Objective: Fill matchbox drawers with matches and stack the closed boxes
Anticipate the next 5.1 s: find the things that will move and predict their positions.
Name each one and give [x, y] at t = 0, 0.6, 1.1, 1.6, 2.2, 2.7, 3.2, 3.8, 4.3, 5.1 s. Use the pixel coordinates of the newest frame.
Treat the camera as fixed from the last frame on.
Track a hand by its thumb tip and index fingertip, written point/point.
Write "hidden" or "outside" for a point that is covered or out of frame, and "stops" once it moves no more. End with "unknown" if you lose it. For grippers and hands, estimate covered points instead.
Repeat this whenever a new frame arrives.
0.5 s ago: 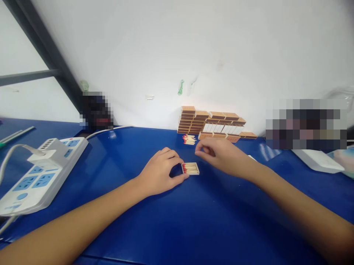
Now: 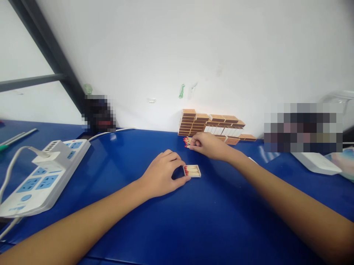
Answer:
single red-tipped match: [188, 146] [198, 157] [194, 171] [194, 172] [194, 171] hidden hidden hidden hidden hidden
single red-tipped match: hidden hidden hidden hidden hidden hidden [191, 145] [197, 162] [193, 168] [192, 168]
right hand: [191, 147]/[194, 149] [201, 156]/[205, 161] [197, 172]/[200, 177] [198, 172]/[199, 177] [198, 170]/[199, 173] [200, 169]/[201, 172] [193, 145]/[195, 147] [201, 160]/[203, 164] [198, 167]/[200, 171] [197, 167]/[198, 170]

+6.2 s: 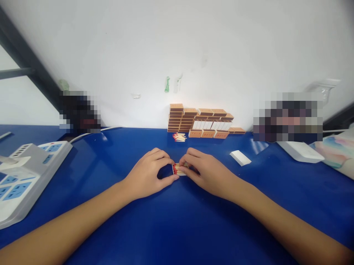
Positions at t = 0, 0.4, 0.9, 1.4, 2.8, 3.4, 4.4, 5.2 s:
orange-brown matchbox sleeve: [237, 130] [237, 130] [237, 130] [237, 130] [234, 130] [234, 130] [235, 130] [245, 121]
right hand: [181, 167]/[180, 170] [181, 167]/[179, 169] [181, 168]/[180, 169] [223, 153]/[229, 152] [225, 134]/[227, 130] [225, 132]/[232, 129] [229, 129]/[233, 131] [239, 123]/[251, 118]

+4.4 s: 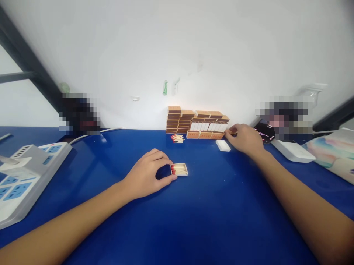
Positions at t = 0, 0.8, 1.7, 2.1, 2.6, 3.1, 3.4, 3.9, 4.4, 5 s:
white matchbox drawer with matches: [179, 169] [179, 169] [174, 154] [175, 155] [174, 154] [172, 151] [172, 151] [172, 152] [174, 157] [176, 157]
orange-brown matchbox sleeve: [231, 132] [240, 123] [190, 148] [190, 148] [187, 157] [183, 163] [188, 158] [192, 161] [193, 156] [192, 155]
left hand: [176, 176]/[176, 166] [175, 175]/[175, 166] [170, 161]/[169, 151] [171, 162]/[170, 152] [171, 162]/[169, 152] [169, 158]/[166, 151] [169, 158]/[166, 151] [169, 159]/[167, 152] [171, 163]/[170, 155] [172, 165]/[171, 154]
right hand: [226, 131]/[229, 133] [235, 124]/[246, 120] [186, 156]/[190, 142] [186, 156]/[190, 141] [188, 152]/[189, 146] [181, 174]/[180, 160] [184, 168]/[187, 159] [193, 156]/[197, 150] [195, 164]/[192, 155] [192, 161]/[187, 151]

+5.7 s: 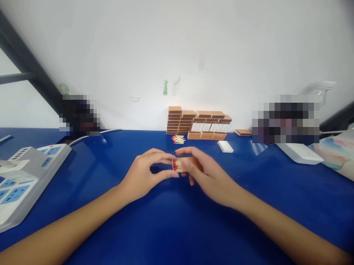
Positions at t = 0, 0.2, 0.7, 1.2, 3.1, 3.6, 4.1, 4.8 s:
white matchbox drawer with matches: [179, 165] [178, 177] hidden hidden hidden hidden hidden hidden
orange-brown matchbox sleeve: [191, 164] [183, 175] [183, 179] [176, 121] [187, 110] stops
white matchbox drawer: [225, 146] [225, 146] [225, 146] [225, 146] [226, 147] [222, 144] [180, 175] [180, 175]
left hand: [177, 173]/[176, 160] [182, 192]/[179, 171] [185, 196]/[177, 177] [174, 128]/[172, 118] [158, 150]/[156, 146] [166, 160]/[165, 156] [180, 185]/[176, 174] [175, 183]/[171, 170]
right hand: [184, 157]/[178, 153] [179, 167]/[172, 159] [179, 164]/[172, 156] [197, 144]/[197, 141] [222, 145]/[231, 146] [219, 148]/[224, 141] [189, 158]/[188, 155] [180, 144]/[184, 144]

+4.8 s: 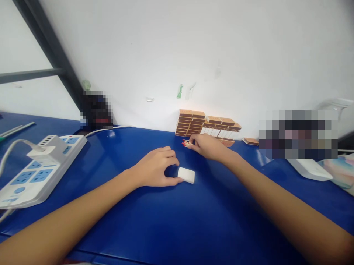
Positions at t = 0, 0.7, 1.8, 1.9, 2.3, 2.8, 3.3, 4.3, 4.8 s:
bunch of red-tipped matches: [188, 144] [197, 161] [195, 160] [195, 159] stops
left hand: [182, 182]/[179, 169] [185, 180]/[187, 170] [183, 175]/[182, 167] [184, 175]/[182, 166] [183, 176]/[183, 167] [184, 179]/[183, 169] [186, 182]/[184, 171] stops
right hand: [188, 145]/[192, 146] [198, 162]/[204, 167] [195, 164]/[198, 166] [196, 164]/[201, 167] [198, 163]/[202, 165] [200, 159]/[202, 162] stops

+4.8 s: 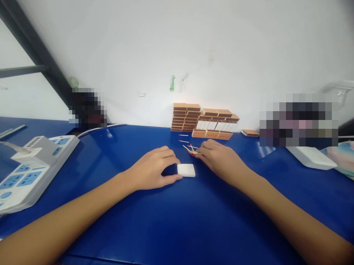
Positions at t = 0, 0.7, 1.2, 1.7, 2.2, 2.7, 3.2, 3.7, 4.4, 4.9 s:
bunch of red-tipped matches: [192, 152] [193, 152] [193, 152] [195, 152] [196, 154] [183, 167] stops
right hand: [197, 153]/[201, 157] [196, 155]/[199, 157] [201, 154]/[201, 158] [204, 151]/[203, 155] [197, 154]/[201, 157] [183, 168]/[186, 170] [193, 166]/[192, 170] [191, 167]/[191, 172] [188, 167]/[189, 169] [185, 172]/[186, 174]

